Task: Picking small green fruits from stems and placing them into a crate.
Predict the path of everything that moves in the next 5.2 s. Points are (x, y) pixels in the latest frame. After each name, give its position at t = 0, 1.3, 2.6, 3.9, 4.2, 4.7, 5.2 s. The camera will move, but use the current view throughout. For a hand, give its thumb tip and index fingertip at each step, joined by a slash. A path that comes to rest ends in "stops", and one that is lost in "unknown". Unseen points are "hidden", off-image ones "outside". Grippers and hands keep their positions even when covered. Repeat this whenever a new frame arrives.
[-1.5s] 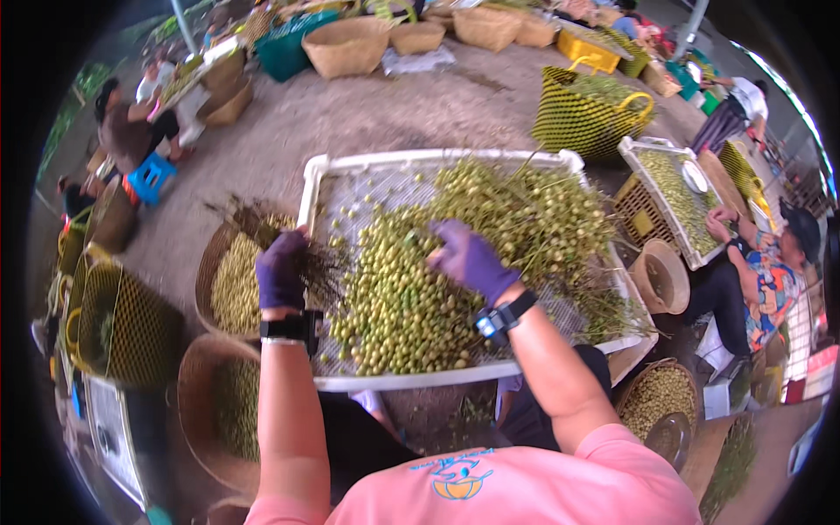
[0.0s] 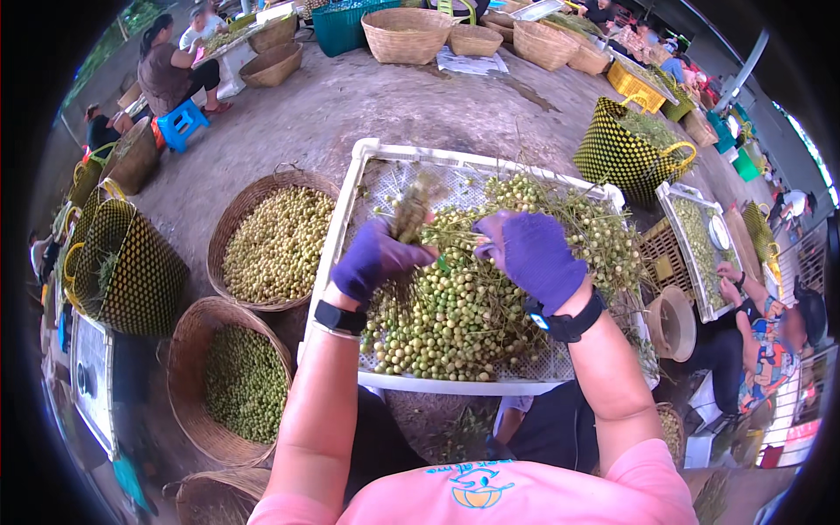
bundle of bare stems: (400, 239) (385, 245) (396, 239) (401, 237) (390, 231) (382, 238) (352, 219)
left hand: (436, 252)/(433, 226) (413, 241)/(414, 245) (415, 224)/(412, 232) (426, 235)/(420, 242) (415, 225)/(409, 230) (397, 217)/(404, 225) (378, 209)/(376, 212)
right hand: (484, 240)/(489, 236) (632, 324)/(632, 317) (449, 286)/(448, 278) (436, 276)/(445, 276) (454, 287)/(449, 276) (442, 259)/(445, 240) (448, 309)/(441, 297)

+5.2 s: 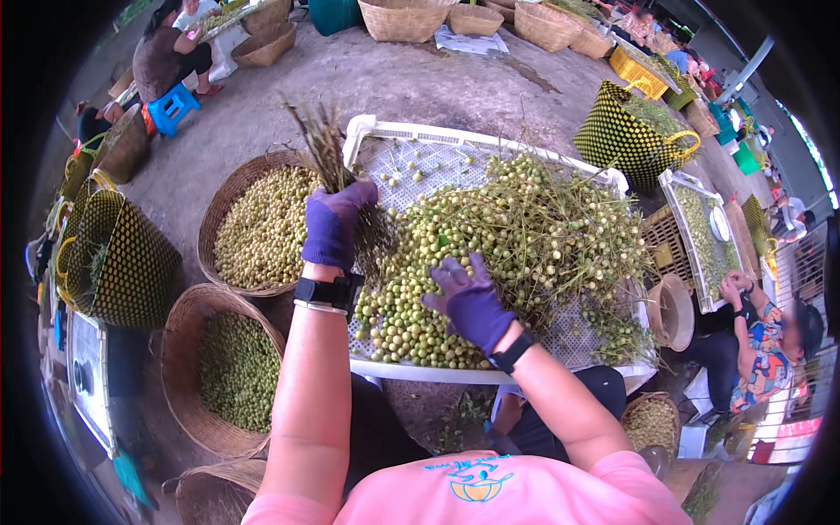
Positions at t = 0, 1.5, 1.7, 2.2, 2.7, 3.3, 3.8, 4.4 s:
bundle of bare stems: (345, 199) (353, 213) (379, 222) (364, 215) (404, 223) (418, 236) (431, 229) (416, 217)
left hand: (373, 188)/(372, 192) (369, 185)/(377, 193) (389, 192)/(401, 205) (379, 189)/(385, 206) (427, 225)/(424, 217) (437, 235)/(432, 237) (445, 244)/(452, 251) (425, 209)/(433, 224)
right hand: (447, 294)/(440, 281) (448, 273)/(451, 255) (445, 264)/(454, 238) (443, 279)/(447, 252) (467, 257)/(476, 217) (477, 279)/(483, 237) (476, 225)/(470, 195) (501, 265)/(495, 249)

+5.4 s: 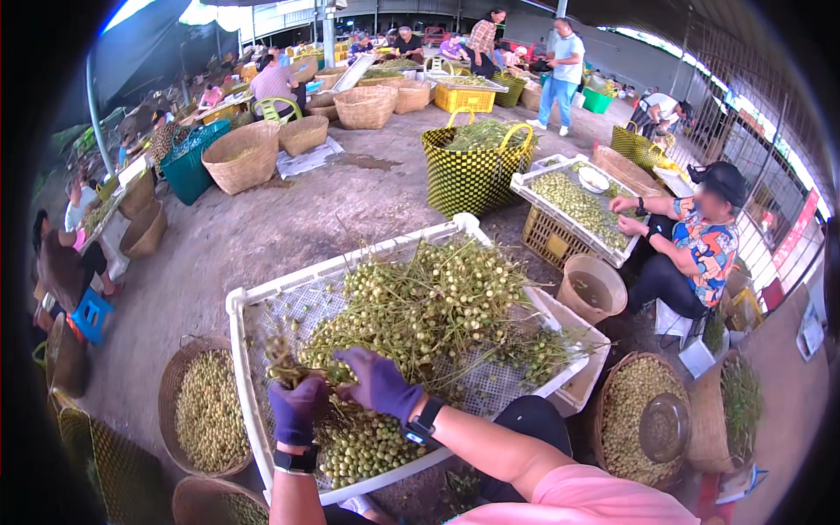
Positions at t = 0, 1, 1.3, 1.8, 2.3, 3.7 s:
bundle of bare stems: (304, 387) (301, 396) (295, 395) (308, 397) (301, 383) (270, 382)
left hand: (320, 380)/(319, 380) (295, 379)/(296, 375) (304, 379)/(297, 373) (317, 379)/(304, 370) (317, 385)/(315, 375) (291, 377)/(288, 376)
right hand: (346, 378)/(342, 359) (322, 399)/(309, 370) (323, 391)/(318, 382) (334, 394)/(335, 391) (335, 384)/(322, 351) (366, 378)/(362, 374)

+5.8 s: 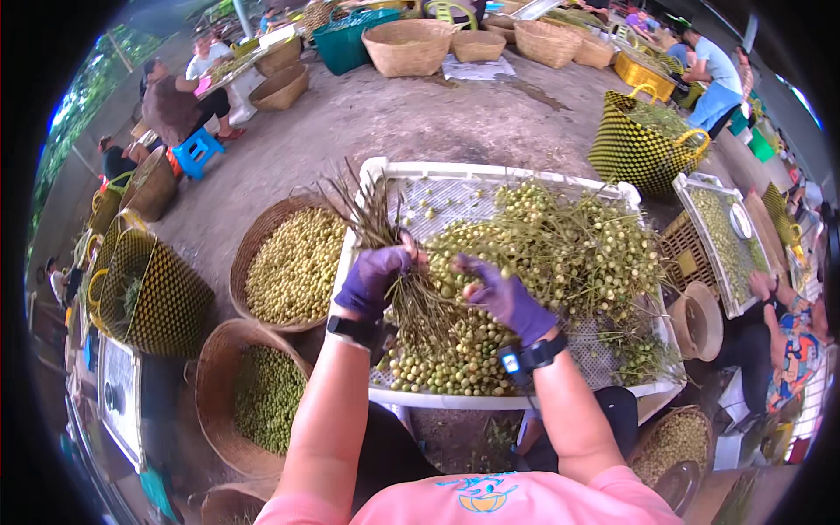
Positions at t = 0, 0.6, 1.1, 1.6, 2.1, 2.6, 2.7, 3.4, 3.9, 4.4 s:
bundle of bare stems: (396, 262) (401, 263) (362, 260) (397, 265) (399, 270) (406, 270) (401, 266) (396, 262) (394, 265) (348, 257)
left hand: (403, 253)/(411, 262) (416, 255)/(412, 254) (384, 248)/(382, 251) (413, 253)/(414, 252) (403, 282)/(412, 285) (422, 270)/(422, 273) (410, 263)/(416, 274) (408, 263)/(410, 274) (400, 256)/(407, 260) (353, 247)/(359, 265)
right hand: (469, 292)/(464, 265) (458, 294)/(457, 287) (495, 257)/(491, 258) (468, 282)/(466, 268) (470, 290)/(463, 246) (452, 290)/(449, 281) (467, 288)/(467, 277) (451, 301)/(452, 289) (472, 295)/(466, 290) (478, 282)/(480, 261)

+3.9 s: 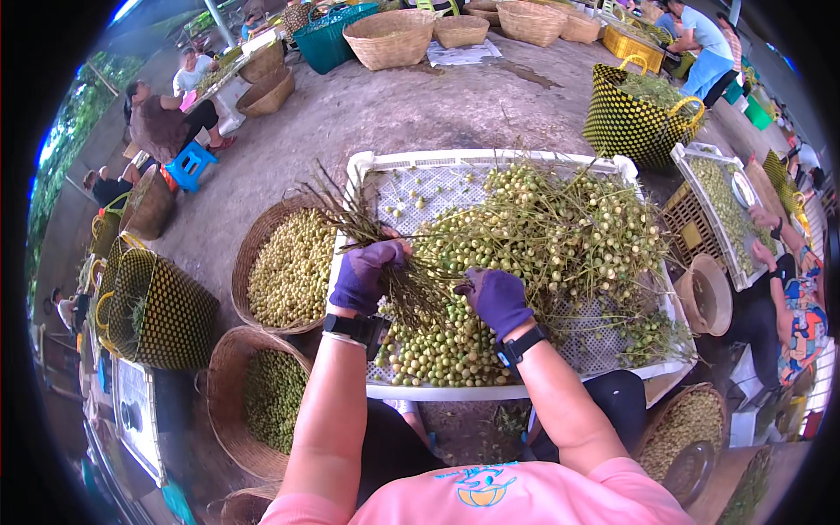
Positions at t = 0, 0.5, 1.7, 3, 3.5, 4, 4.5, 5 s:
bundle of bare stems: (386, 259) (339, 254) (342, 249) (427, 278) (391, 268) (413, 278) (410, 270) (411, 280)
left hand: (391, 249)/(399, 253) (344, 244)/(351, 261) (334, 236)/(332, 233) (449, 288)/(451, 273) (413, 270)/(418, 249) (439, 290)/(445, 253) (429, 275)/(440, 253) (430, 268)/(430, 256)
right hand: (471, 283)/(464, 278) (475, 269)/(476, 248) (469, 276)/(458, 267) (463, 276)/(461, 266) (488, 257)/(486, 237) (487, 248)/(485, 239) (460, 264)/(459, 253) (438, 280)/(434, 264)

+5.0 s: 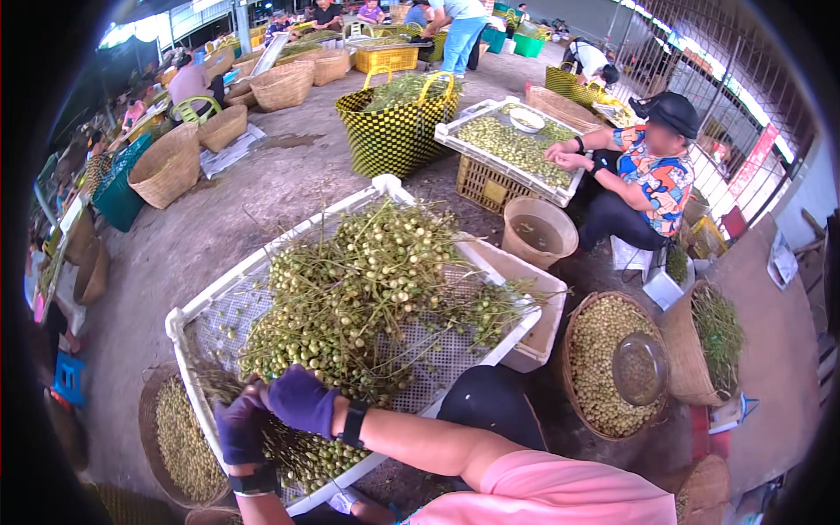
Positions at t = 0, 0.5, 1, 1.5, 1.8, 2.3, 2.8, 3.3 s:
bundle of bare stems: (249, 409) (238, 404) (222, 399) (226, 398) (218, 398) (223, 397) (212, 404) (175, 419)
left hand: (255, 392)/(251, 381) (238, 385)/(229, 382) (226, 377)/(225, 378) (225, 381)/(218, 382) (217, 378)/(221, 384) (222, 380)/(217, 381) (214, 383)/(207, 384) (189, 398)/(188, 403)
right hand: (271, 395)/(261, 384) (286, 392)/(288, 389) (307, 372)/(299, 365) (303, 371)/(314, 357) (311, 365)/(319, 355) (272, 392)/(268, 371) (276, 395)/(291, 385) (281, 380)/(287, 376)

